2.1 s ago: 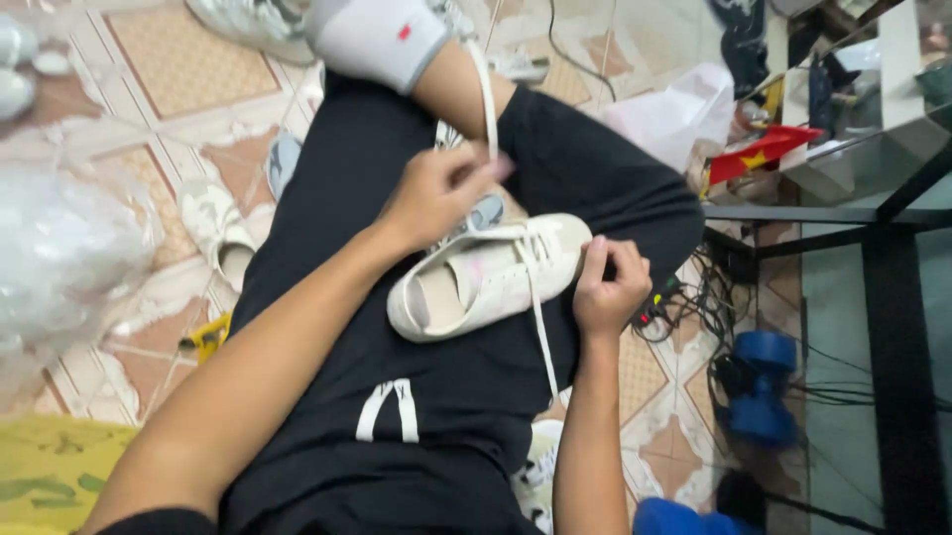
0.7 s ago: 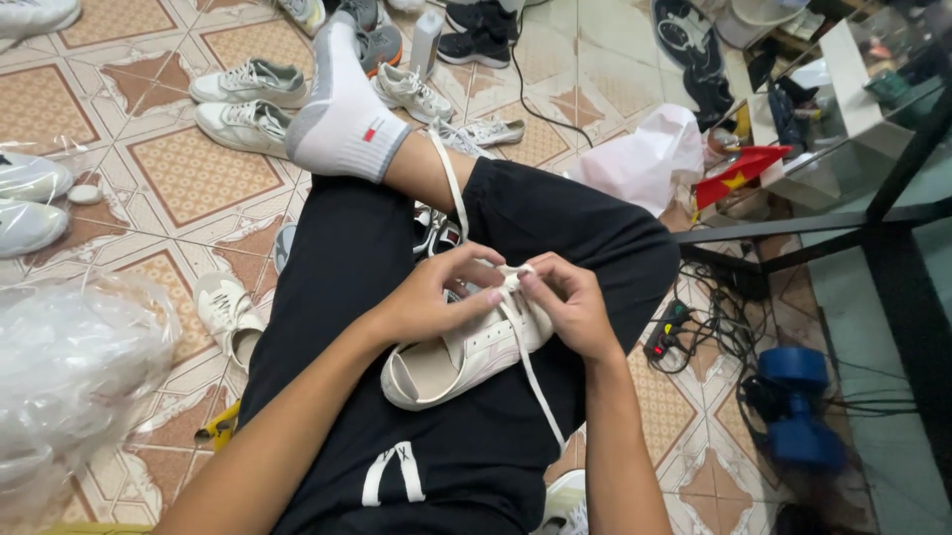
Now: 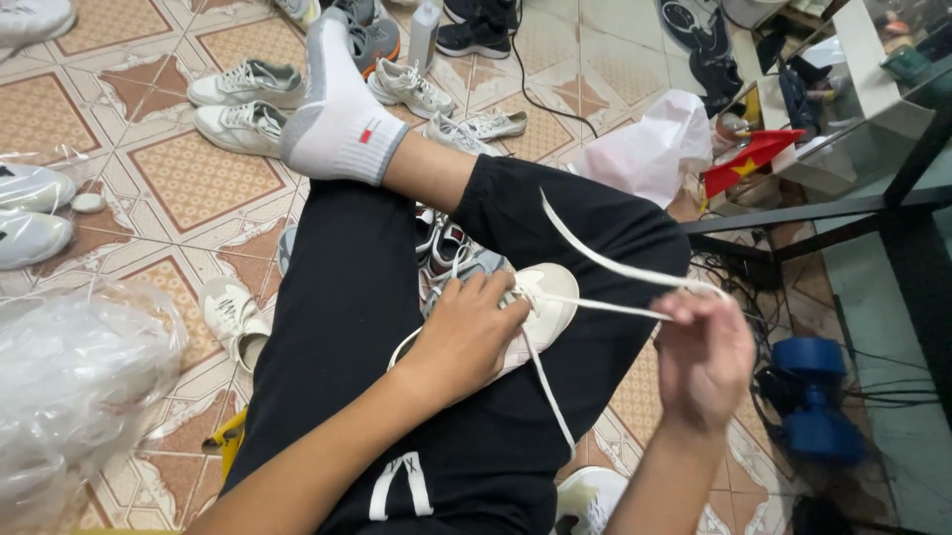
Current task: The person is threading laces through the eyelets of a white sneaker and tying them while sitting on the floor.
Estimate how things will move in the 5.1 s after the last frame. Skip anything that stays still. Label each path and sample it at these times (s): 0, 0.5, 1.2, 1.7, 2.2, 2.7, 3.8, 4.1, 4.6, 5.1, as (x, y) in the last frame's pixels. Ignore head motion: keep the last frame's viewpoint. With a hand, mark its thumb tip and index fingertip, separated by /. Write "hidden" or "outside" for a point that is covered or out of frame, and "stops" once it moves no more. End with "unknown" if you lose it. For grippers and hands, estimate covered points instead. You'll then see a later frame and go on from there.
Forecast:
white sneaker with pink stripes: (513, 330) (494, 350) (503, 305) (510, 308) (494, 357) (471, 374) stops
white flat shoelace: (610, 306) (655, 350) (543, 292) (591, 352) (605, 391) (511, 412) (507, 409) (508, 430) (470, 433) outside
left hand: (510, 326)/(523, 308) (493, 316)/(501, 313) (360, 215)/(352, 207) (516, 322)/(522, 298) (508, 281)/(506, 281) (473, 277)/(474, 274) (469, 292)/(463, 278) (461, 302)/(457, 292) (432, 299)/(437, 287) (410, 414)/(444, 390)
right hand: (731, 307)/(700, 309) outside/(911, 429) (310, 78)/(328, 73) (637, 265)/(630, 254) unknown

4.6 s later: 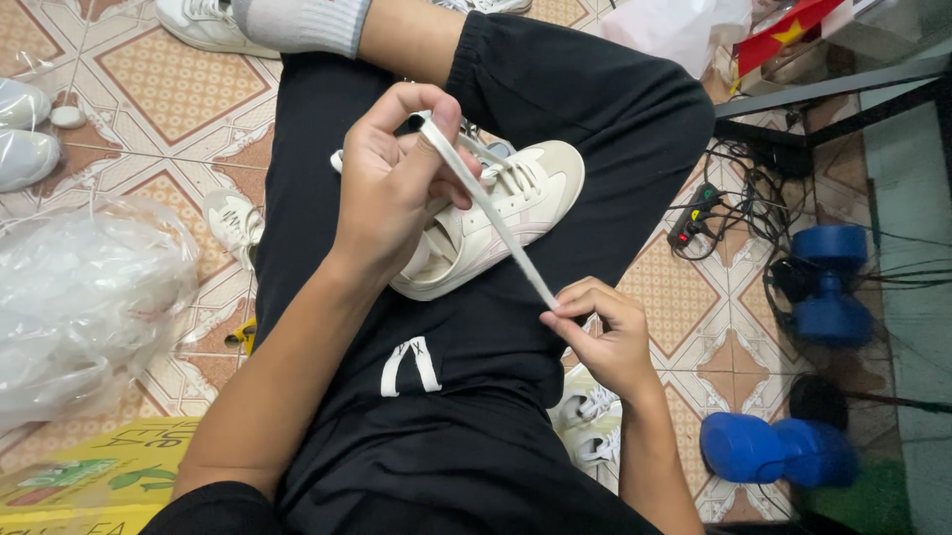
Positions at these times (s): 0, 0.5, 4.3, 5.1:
white flat shoelace: (494, 217) (469, 308) (695, 184) (525, 209)
left hand: (450, 119)/(454, 114) (435, 232)/(467, 193) (556, 71)/(584, 61) (479, 211)/(475, 206)
right hand: (546, 323)/(557, 321) (533, 388)/(536, 380) (839, 342)/(848, 323) (538, 245)/(569, 206)

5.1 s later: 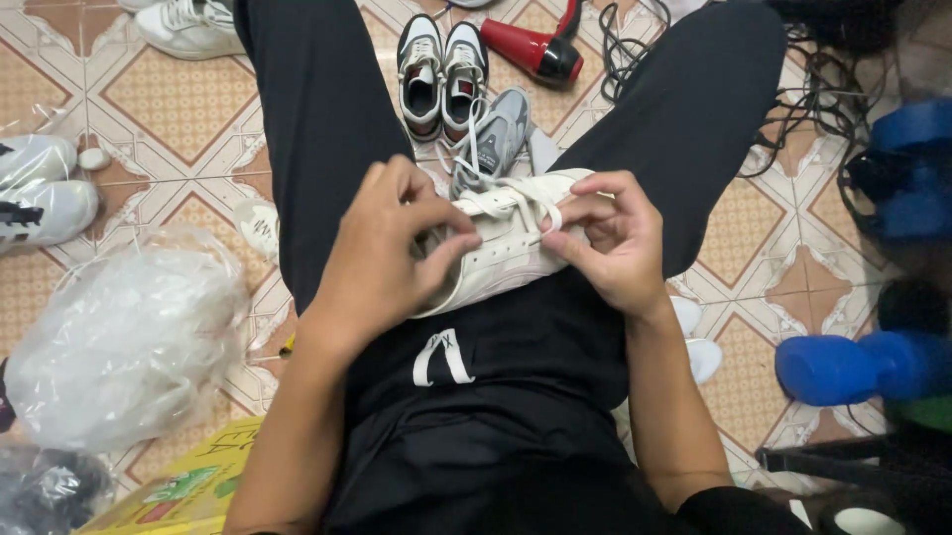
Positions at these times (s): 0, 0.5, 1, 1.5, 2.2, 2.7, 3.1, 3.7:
white sneaker with pink stripes: (503, 242) (506, 240) (505, 240) (505, 241) (498, 238) (499, 240) (488, 243) (480, 249)
white flat shoelace: (528, 204) (521, 203) (520, 207) (514, 205) (506, 199) (506, 206) (503, 225) (458, 238)
left hand: (468, 238)/(462, 233) (472, 247)/(486, 234) (480, 249)/(491, 238) (482, 247)/(493, 233) (483, 242)/(495, 228) (470, 239)/(475, 223) (440, 239)/(458, 226) (329, 217)/(341, 214)
right hand: (550, 242)/(578, 190) (542, 252)/(571, 222) (536, 254)/(565, 226) (521, 257)/(543, 239) (506, 246)/(518, 219) (506, 249)/(523, 227) (512, 253)/(528, 237) (509, 258)/(527, 244)

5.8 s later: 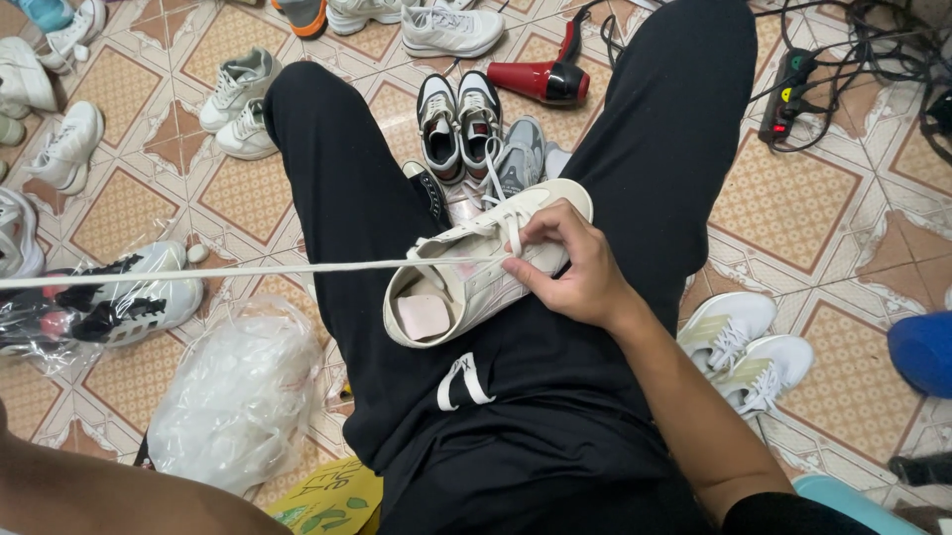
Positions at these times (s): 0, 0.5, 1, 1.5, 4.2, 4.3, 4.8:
white flat shoelace: (342, 267) (343, 279) (269, 280) (186, 338) (571, 259) (568, 254) (552, 249)
right hand: (508, 261)/(530, 235) (507, 261)/(500, 253) (516, 271)/(513, 260) (509, 264)/(499, 240) unknown

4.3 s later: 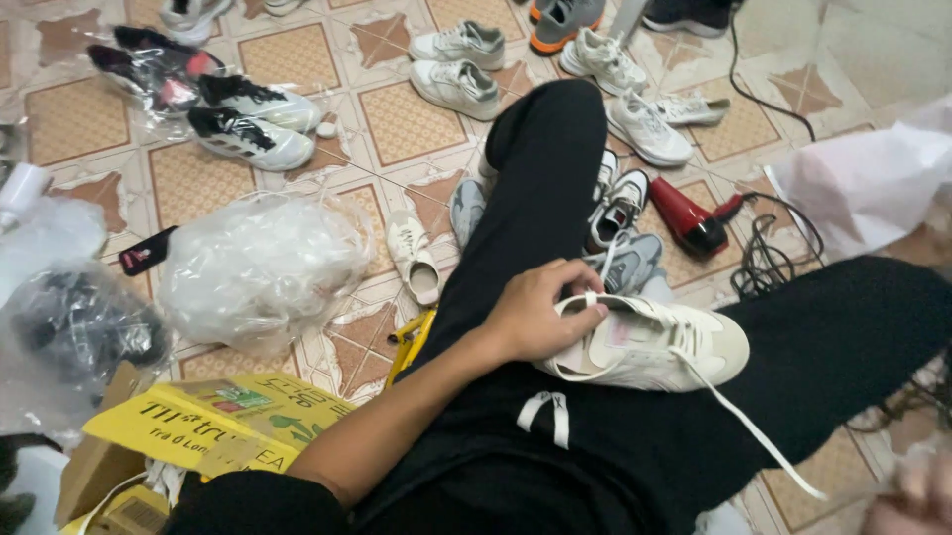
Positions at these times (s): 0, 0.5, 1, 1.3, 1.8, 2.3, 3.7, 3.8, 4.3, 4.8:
white sneaker with pink stripes: (647, 345) (628, 352) (654, 359) (644, 367) (620, 356) (616, 356) (613, 365) (614, 370) (615, 401) (617, 404)
white flat shoelace: (714, 394) (675, 371) (674, 375) (675, 374) (667, 349) (657, 338) (662, 355) (663, 358) (672, 407) (674, 411)
left hand: (597, 315)/(595, 291) (608, 330)/(622, 309) (626, 381)/(662, 339) (632, 355)/(633, 345) (644, 267)/(623, 291) (658, 269)/(631, 276) (643, 332)/(643, 332) (643, 341)/(644, 340) (654, 394)/(659, 387) (662, 401)/(666, 397)
right hand: outside/(944, 465) (764, 389)/(723, 389) (709, 387)/(686, 397) (685, 393)/(666, 406) (673, 393)/(654, 407) (646, 386)/(632, 398) (662, 362)/(645, 385) (664, 368)/(646, 394) (662, 412)/(650, 450) (660, 416)/(653, 461)

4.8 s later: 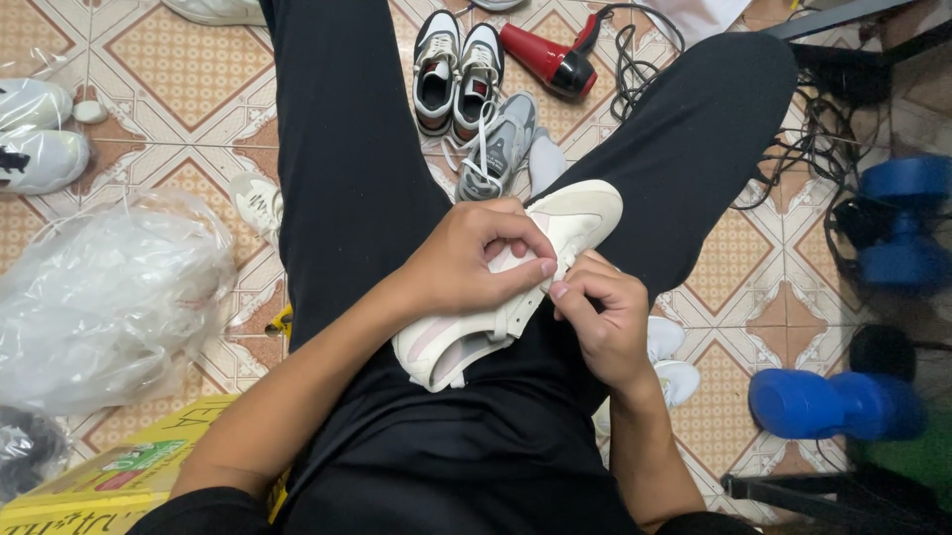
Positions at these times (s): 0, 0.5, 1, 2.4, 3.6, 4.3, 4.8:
right hand: (550, 279)/(557, 323) (546, 269)/(551, 313) (536, 270)/(546, 309) (572, 281)/(552, 317) (551, 298)/(554, 321) (542, 287)/(542, 313) (559, 287)/(549, 315)

